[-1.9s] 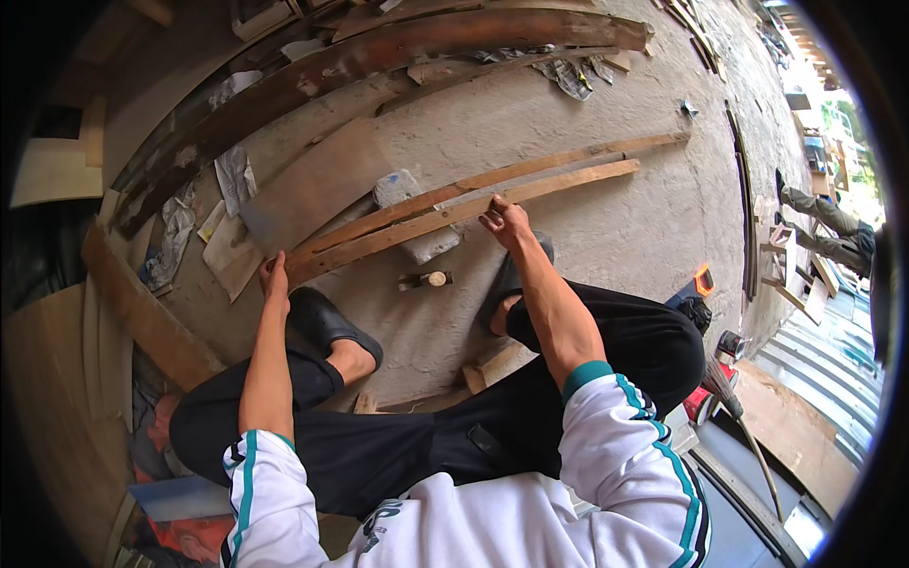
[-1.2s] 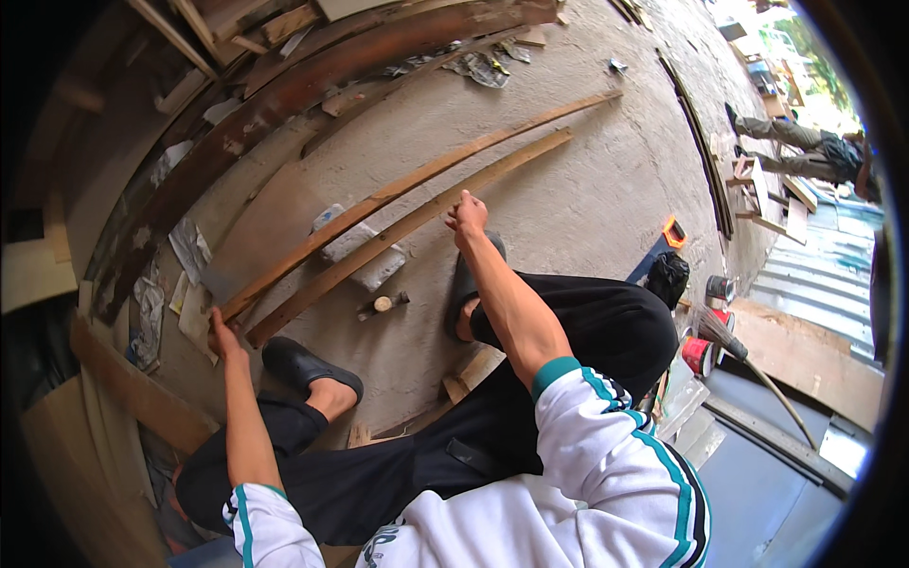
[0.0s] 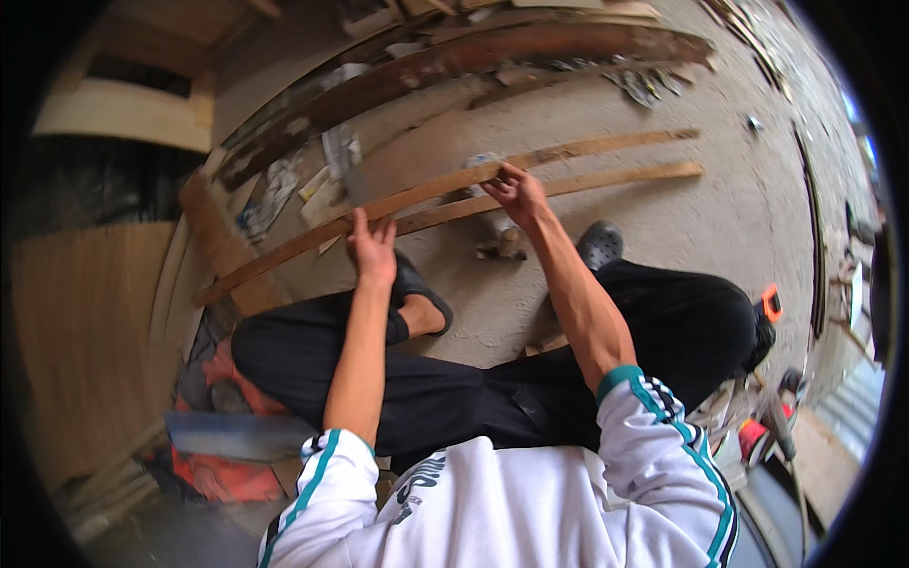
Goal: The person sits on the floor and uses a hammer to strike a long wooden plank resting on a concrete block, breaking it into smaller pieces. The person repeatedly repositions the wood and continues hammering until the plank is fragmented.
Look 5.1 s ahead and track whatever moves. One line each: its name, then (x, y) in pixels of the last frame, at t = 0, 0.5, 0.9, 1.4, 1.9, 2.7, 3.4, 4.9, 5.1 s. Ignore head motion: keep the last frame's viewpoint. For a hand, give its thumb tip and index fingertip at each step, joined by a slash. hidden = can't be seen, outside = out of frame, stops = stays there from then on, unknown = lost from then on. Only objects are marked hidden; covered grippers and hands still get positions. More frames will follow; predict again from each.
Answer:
long wooden plank: (419, 193) (390, 219) (377, 211) (358, 213) (366, 191) (432, 214) (471, 212) (490, 195) (485, 198)
shorter wooden plank: (497, 202) (497, 202) (513, 199) (527, 197) (507, 131) (515, 132) stops
claw hammer: (504, 247) (504, 247) (504, 247) (504, 247) (504, 247) (511, 270) (546, 267) (582, 257) (577, 256)
left hand: (355, 211)/(358, 207) (369, 211)/(385, 203) (358, 204)/(367, 203) (316, 223)/(329, 219) (295, 227)/(311, 217) (369, 218)/(384, 211) (419, 220)/(435, 219) (461, 212)/(446, 201) (465, 214)/(449, 206)
right hand: (506, 163)/(495, 165) (501, 175)/(493, 181) (509, 190)/(509, 186) (558, 197)/(551, 178) (518, 151)/(524, 131) (523, 283)/(527, 286) (539, 280)/(554, 299) (566, 260)/(568, 276) (564, 275)/(569, 288)

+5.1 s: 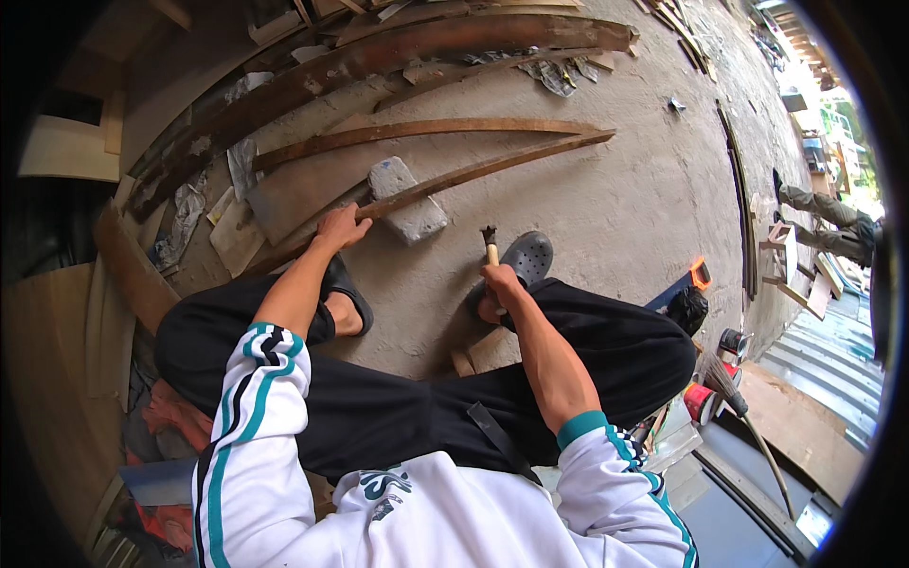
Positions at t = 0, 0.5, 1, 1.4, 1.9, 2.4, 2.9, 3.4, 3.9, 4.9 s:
claw hammer: (491, 253) (487, 246) (472, 209) (473, 208) (479, 209) (481, 210) (480, 210) (479, 217) (478, 211) (478, 201)
left hand: (372, 223)/(354, 216) (394, 222)/(369, 223) (411, 223)/(381, 231) stops
right hand: (480, 272)/(487, 284) (472, 254)/(480, 271) (458, 226)/(468, 240) (465, 225)/(473, 235) (470, 224)/(478, 232) (474, 223)/(481, 230) (472, 227)/(481, 235) (472, 232)/(483, 240) (472, 229)/(479, 236) (470, 217)/(477, 223)

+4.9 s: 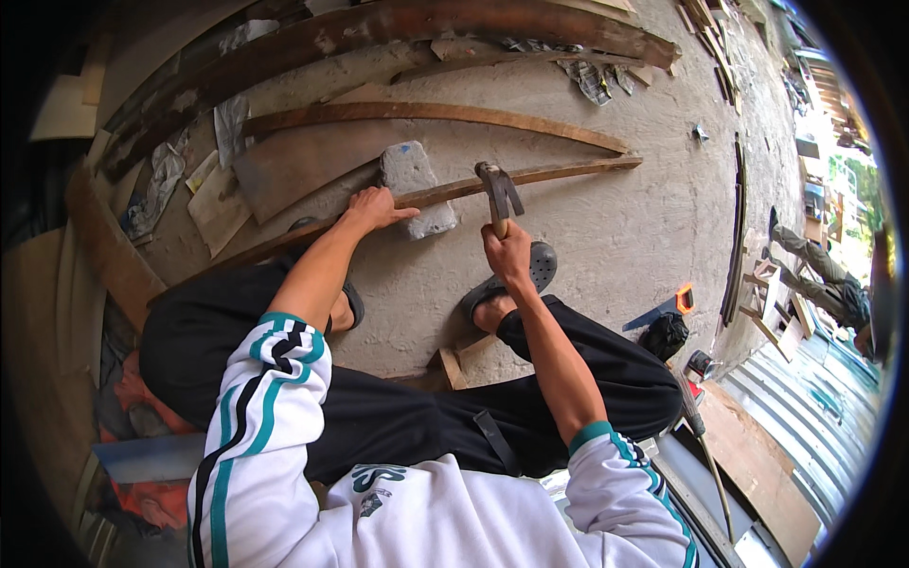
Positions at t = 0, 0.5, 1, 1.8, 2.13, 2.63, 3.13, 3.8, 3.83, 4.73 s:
claw hammer: (498, 212) (501, 213) (498, 222) (497, 243) (492, 230) (497, 239) (494, 241) (521, 220) (523, 220) (483, 229)
left hand: (418, 217)/(383, 211) (423, 216)/(386, 207) (425, 218)/(389, 209) (423, 216)/(385, 210) (425, 215)/(386, 207) (422, 210)/(379, 216) (395, 215)/(387, 239) (390, 224)/(366, 226) (391, 225)/(367, 226) (393, 226)/(369, 219)
right hand: (487, 227)/(491, 231) (488, 230)/(492, 231) (486, 240)/(490, 243) (493, 257)/(500, 256) (495, 251)/(504, 249) (494, 261)/(499, 261) (486, 261)/(493, 266) (508, 239)/(516, 256) (508, 239)/(517, 256) (487, 246)/(496, 244)

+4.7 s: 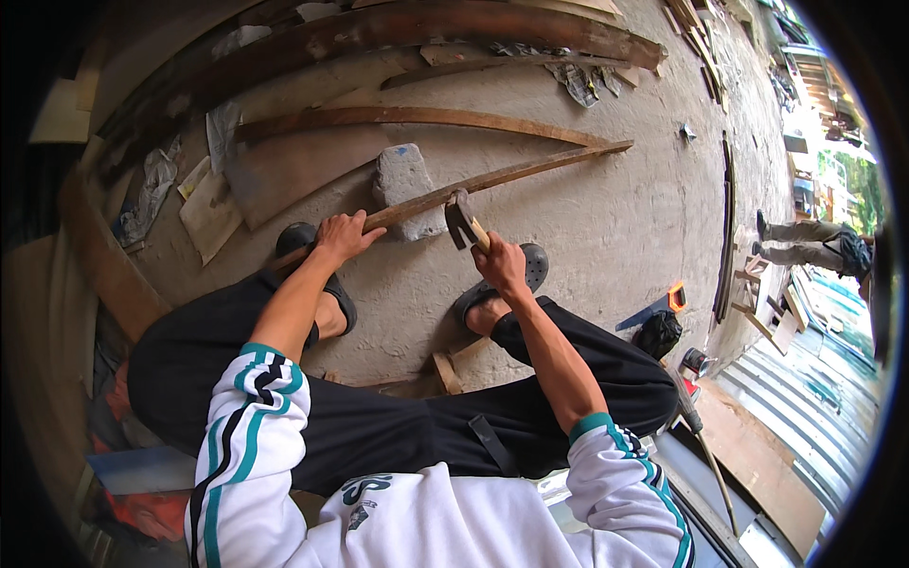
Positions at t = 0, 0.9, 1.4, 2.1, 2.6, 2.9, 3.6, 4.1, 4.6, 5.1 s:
long wooden plank: (395, 214) (389, 210) (388, 210) (394, 204) (392, 207) (391, 206) (392, 206) (387, 207) (331, 155) (264, 173)
claw hammer: (473, 231) (470, 246) (477, 244) (475, 234) (475, 245) (508, 237) (482, 244) (507, 238) (523, 165) (489, 127)
left hand: (384, 231)/(359, 224) (381, 227)/(355, 219) (383, 226)/(357, 217) (386, 221)/(359, 214) (385, 223)/(358, 215) (383, 220)/(355, 211) (385, 221)/(356, 211) (380, 227)/(357, 222) (319, 181)/(313, 149) (311, 196)/(307, 157)
right hand: (478, 249)/(486, 246) (478, 263)/(487, 259) (482, 256)/(493, 254) (482, 251)/(493, 250) (487, 255)/(496, 253) (512, 253)/(521, 254) (489, 257)/(503, 256) (495, 243)/(509, 258) (496, 188)/(509, 193) (473, 174)/(493, 154)

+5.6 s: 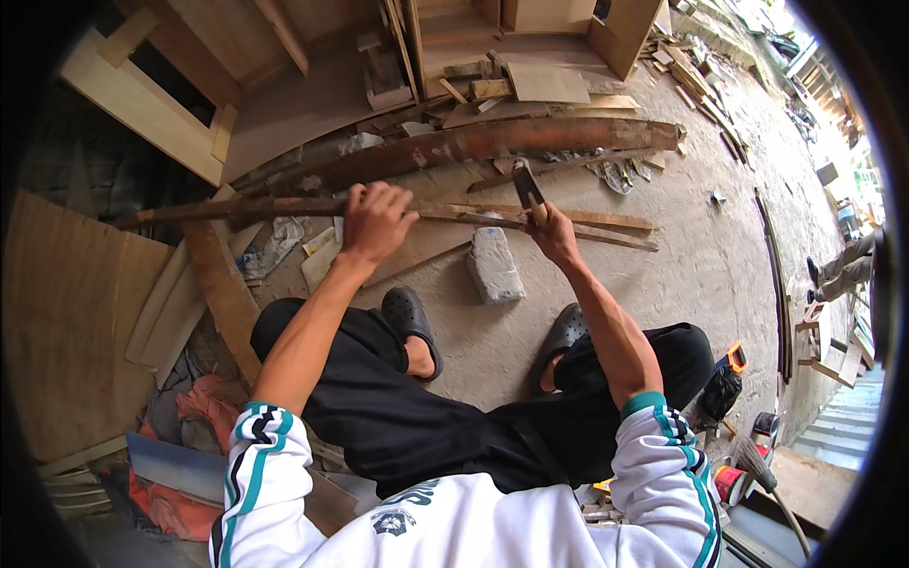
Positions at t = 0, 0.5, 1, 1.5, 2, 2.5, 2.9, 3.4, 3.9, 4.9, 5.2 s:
long wooden plank: (372, 209) (403, 204) (401, 144) (414, 129) (412, 132) (409, 142) (410, 153) (407, 162) (419, 159) (437, 170) (437, 170)
claw hammer: (534, 202) (540, 202) (554, 180) (559, 185) (561, 183) (555, 160) (558, 172) (586, 203) (569, 182) (576, 222) (577, 217)
left hand: (414, 213)/(406, 191) (330, 168)/(351, 183) (318, 84)/(331, 100) (349, 67)/(351, 91) (362, 80)/(361, 102) (370, 93)/(370, 121) (365, 103)/(368, 133) (355, 115)/(359, 146) (369, 111)/(374, 139) (380, 123)/(385, 149) (380, 127)/(383, 150)
right hand: (523, 225)/(535, 216) (534, 226)/(548, 218) (535, 201)/(545, 208) (549, 210)/(565, 222) (557, 216)/(578, 224) (556, 200)/(576, 196) (560, 210)/(577, 203) (574, 232)/(588, 229) (564, 218)/(581, 215) (574, 250)/(588, 243) (571, 247)/(585, 241)

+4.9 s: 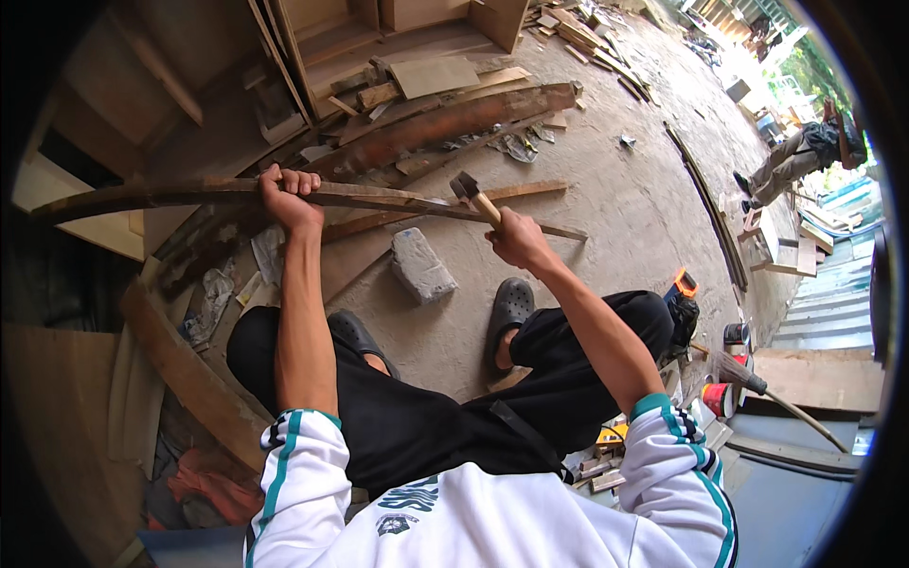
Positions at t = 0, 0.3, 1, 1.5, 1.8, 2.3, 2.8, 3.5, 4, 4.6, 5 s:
long wooden plank: (334, 193) (334, 193) (360, 262) (396, 287) (398, 283) (401, 284) (401, 290) stops
claw hammer: (481, 203) (481, 198) (506, 245) (502, 274) (490, 269) (494, 265) (491, 271) (482, 286) (474, 275) (487, 257) (475, 249)
left hand: (270, 163)/(280, 187) (270, 167)/(278, 189) (294, 255)/(305, 251) (326, 287)/(348, 295) (345, 283)/(335, 298) (384, 296)/(372, 281) (379, 302)/(369, 299) (369, 300)/(364, 297) stops
right hand: (487, 230)/(499, 219) (482, 228)/(496, 219) (486, 254)/(489, 257) (487, 284)/(491, 289) (477, 279)/(486, 287) (480, 275)/(490, 284) (478, 277)/(487, 291) (470, 291)/(477, 301) (468, 287)/(473, 298) (478, 268)/(483, 279) (471, 265)/(476, 274)

